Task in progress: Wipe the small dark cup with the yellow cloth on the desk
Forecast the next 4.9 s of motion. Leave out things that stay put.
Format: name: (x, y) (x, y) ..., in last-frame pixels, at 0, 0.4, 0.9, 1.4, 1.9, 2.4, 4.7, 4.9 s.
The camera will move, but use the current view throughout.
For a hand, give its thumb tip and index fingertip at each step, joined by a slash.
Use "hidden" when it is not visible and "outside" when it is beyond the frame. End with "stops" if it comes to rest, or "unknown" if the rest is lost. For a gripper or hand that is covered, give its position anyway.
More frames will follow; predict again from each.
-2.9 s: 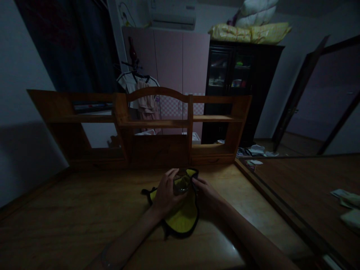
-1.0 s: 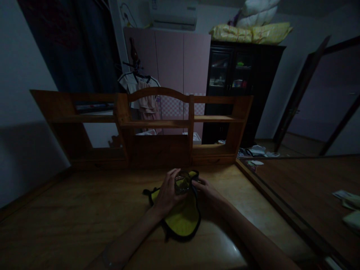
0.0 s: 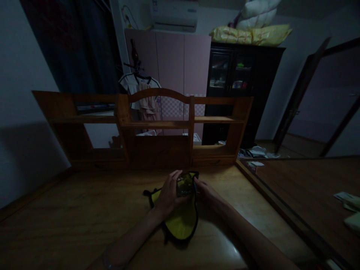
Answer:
left hand: (190, 194)/(182, 172) (190, 194)/(182, 172) (190, 194)/(180, 171) (188, 193)/(180, 171) (187, 192)/(180, 171) (189, 194)/(180, 171) (184, 193)/(196, 183) (186, 193)/(186, 175)

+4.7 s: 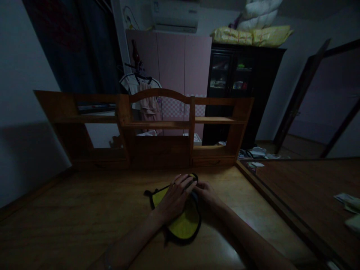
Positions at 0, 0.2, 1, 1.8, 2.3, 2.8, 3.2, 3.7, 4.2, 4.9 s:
yellow cloth with black trim: hidden (183, 218) (181, 224) stops
left hand: (184, 194)/(196, 183) (186, 193)/(187, 175) (191, 199)/(184, 177) (189, 194)/(180, 172) (184, 193)/(192, 179) (186, 195)/(199, 190) (184, 197)/(196, 184) (186, 197)/(192, 179) (191, 197)/(185, 174) (194, 202)/(183, 174)

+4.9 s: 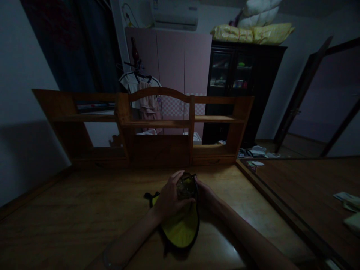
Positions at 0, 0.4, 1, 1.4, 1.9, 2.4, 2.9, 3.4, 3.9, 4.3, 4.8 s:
right hand: (194, 178)/(184, 182) (192, 180)/(186, 182) (194, 177)/(184, 182) (195, 176)/(183, 181) (195, 179)/(184, 180) (195, 179)/(185, 180) (195, 179)/(185, 181) (196, 177)/(185, 180) (195, 179)/(185, 182) (194, 185)/(189, 180) (191, 187)/(190, 182)

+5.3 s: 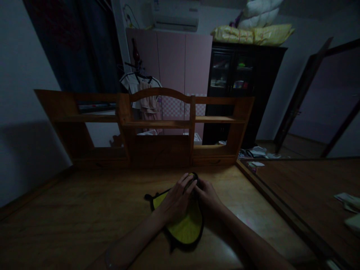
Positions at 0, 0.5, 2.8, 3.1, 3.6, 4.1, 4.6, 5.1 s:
small dark glass cup: (188, 189) (188, 188) (184, 189) (182, 184) (181, 182) (183, 185) stops
yellow cloth with black trim: (184, 221) (184, 218) (184, 211) (184, 206) (179, 201) (181, 204) stops
left hand: (186, 196)/(196, 182) (189, 196)/(192, 177) (189, 198)/(188, 182) (184, 192)/(183, 178) (183, 189)/(183, 175) (183, 192)/(185, 173) (184, 192)/(184, 173) (187, 190)/(181, 172)
right hand: (192, 184)/(189, 181) (194, 182)/(190, 182) (216, 188)/(207, 173) (188, 176)/(190, 174) (186, 180)/(182, 174) (189, 185)/(185, 170) (188, 184)/(184, 167) (187, 181)/(184, 174)

